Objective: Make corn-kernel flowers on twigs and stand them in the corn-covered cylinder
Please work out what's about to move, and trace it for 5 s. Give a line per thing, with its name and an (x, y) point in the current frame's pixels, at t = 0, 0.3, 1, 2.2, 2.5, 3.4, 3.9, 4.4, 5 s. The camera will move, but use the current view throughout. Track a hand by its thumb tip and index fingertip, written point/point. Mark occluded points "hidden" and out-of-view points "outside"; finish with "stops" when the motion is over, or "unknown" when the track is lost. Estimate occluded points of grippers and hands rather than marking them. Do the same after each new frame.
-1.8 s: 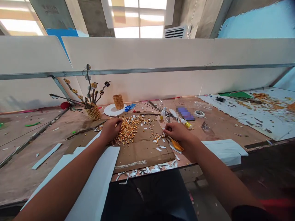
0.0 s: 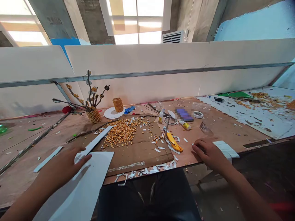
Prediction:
long white foam board strip: (94, 143) (99, 138) (107, 128) (129, 128) (130, 131) (129, 137) (126, 143) (126, 143) (130, 147)
yellow utility knife: (173, 141) (173, 141) (173, 141) (173, 141) (173, 141) (175, 143) (177, 144) (181, 136) (157, 122)
right hand: (193, 146)/(194, 149) (193, 136)/(192, 139) (168, 125)/(167, 125) (180, 108)/(181, 106) (180, 111)/(181, 111) (167, 139)/(169, 135) (173, 137)/(169, 133) (178, 135)/(177, 134) (148, 120)/(152, 125)

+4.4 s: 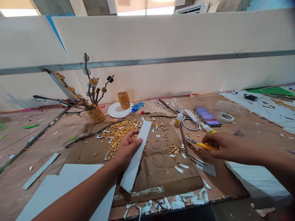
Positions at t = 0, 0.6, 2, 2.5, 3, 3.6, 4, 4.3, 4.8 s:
long white foam board strip: (137, 155) (144, 163) (149, 163) (150, 162) (152, 163) (155, 166) stops
yellow utility knife: (206, 147) (180, 130) (176, 151) (176, 153) (177, 158) (177, 162) (177, 160) stops
left hand: (145, 138)/(139, 133) (152, 137)/(148, 135) (159, 147)/(158, 154) (159, 148)/(157, 158) (162, 153)/(162, 164) (168, 155)/(168, 166) (163, 154)/(165, 171) (164, 155)/(166, 171) (162, 153)/(166, 171)
right hand: (207, 149)/(205, 147) (172, 131)/(175, 138) (170, 149)/(165, 153) (172, 151)/(169, 156) (173, 156)/(172, 161) (172, 158)/(169, 164) (172, 158)/(171, 162) (172, 158)/(170, 163) (171, 156)/(171, 161)

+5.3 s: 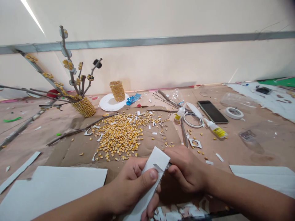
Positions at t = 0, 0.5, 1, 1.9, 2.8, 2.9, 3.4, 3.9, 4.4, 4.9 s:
long white foam board strip: (146, 186) (148, 187) (140, 192) (136, 190) stops
yellow utility knife: (174, 167) (173, 167) (172, 150) (172, 156) (174, 150) (174, 150) (179, 158) (174, 162) (170, 154) (166, 156)
small white foam board piece: hidden hidden hidden (161, 150) (155, 152) (149, 143) (66, 185) (14, 168) (151, 153) (149, 150)
left hand: (157, 169)/(160, 187) (159, 173)/(162, 192) (167, 167)/(160, 184) (163, 152)/(162, 147) (164, 151)/(160, 152) (156, 140)/(152, 143) (69, 183)/(68, 191) (28, 160)/(28, 164) (159, 151)/(154, 155) (152, 147)/(153, 153)
right hand: (169, 172)/(168, 171) (166, 168)/(167, 169) (157, 163)/(165, 166) (169, 155)/(158, 146) (159, 155)/(168, 161) (161, 152)/(167, 158) (172, 160)/(167, 160) (172, 162)/(163, 164) (162, 161)/(162, 160) (158, 160)/(166, 161)

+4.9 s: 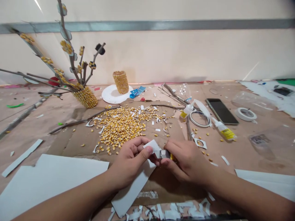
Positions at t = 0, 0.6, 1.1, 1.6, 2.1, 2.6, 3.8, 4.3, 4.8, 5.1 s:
yellow utility knife: (170, 155) (182, 149) (241, 161) (215, 165) (159, 152) (159, 154) (161, 161) (161, 165) (163, 166) (161, 164)
small white foam board piece: (153, 148) (146, 146) (136, 154) (115, 171) (145, 146) (146, 147) (145, 157) (147, 161) (146, 164) (147, 160)
left hand: (156, 146)/(156, 151) (150, 145)/(148, 152) (140, 156)/(137, 159) (118, 173)/(115, 178) (152, 144)/(149, 149) (151, 149)/(150, 152) (154, 160)/(144, 166) (157, 167)/(145, 171) (158, 173)/(144, 174) (158, 168)/(152, 172)
right hand: (161, 159)/(169, 160) (173, 158)/(184, 160) (226, 163)/(231, 165) (203, 169)/(203, 165) (154, 160)/(154, 154) (152, 160)/(147, 143) (157, 170)/(151, 155) (157, 175)/(154, 159) (158, 176)/(154, 160) (156, 165)/(149, 155)

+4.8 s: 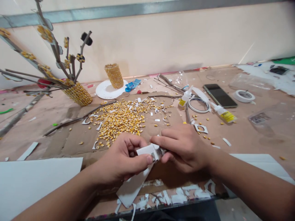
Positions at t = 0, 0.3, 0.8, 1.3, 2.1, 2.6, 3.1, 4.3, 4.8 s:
yellow utility knife: (164, 152) (162, 150) (165, 141) (165, 147) (173, 138) (172, 132) (164, 147) (165, 151) (166, 150)
small white foam board piece: (147, 152) (147, 148) (146, 139) (149, 150) (150, 147) (147, 135) (148, 140) (151, 145) (151, 146)
left hand: (159, 158)/(145, 162) (159, 155)/(153, 159) (153, 141)/(150, 152) (158, 151)/(152, 167) (158, 155)/(159, 155) (155, 139)/(154, 150) (156, 143)/(153, 154) (157, 148)/(153, 158) (156, 148)/(156, 158)
right hand: (159, 161)/(155, 148) (157, 152)/(149, 143) (158, 145)/(161, 143) (162, 152)/(163, 148) (156, 143)/(159, 147) (159, 138)/(163, 138) (157, 157)/(166, 153) (159, 162)/(170, 157) (160, 162)/(169, 154)

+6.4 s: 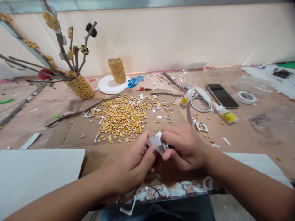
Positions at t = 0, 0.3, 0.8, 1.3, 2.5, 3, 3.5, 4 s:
yellow utility knife: (166, 146) (167, 146) (168, 146) (165, 138) (171, 138) (168, 143) (170, 157) (171, 147)
small white foam board piece: (155, 143) (156, 144) (156, 146) (153, 134) (157, 138) (155, 142) (161, 161) (159, 147)
left hand: (160, 145)/(158, 154) (163, 148)/(161, 157) (162, 150)/(161, 160) (158, 136)/(155, 149) (162, 143)/(160, 151) (161, 145)/(157, 153) (163, 166)/(156, 175) (163, 144)/(157, 153)
right hand: (165, 155)/(171, 151) (163, 156)/(171, 149) (163, 157)/(158, 143) (160, 144)/(163, 139) (162, 142)/(159, 134) (164, 150)/(167, 146) (171, 169)/(169, 159) (164, 153)/(167, 149)

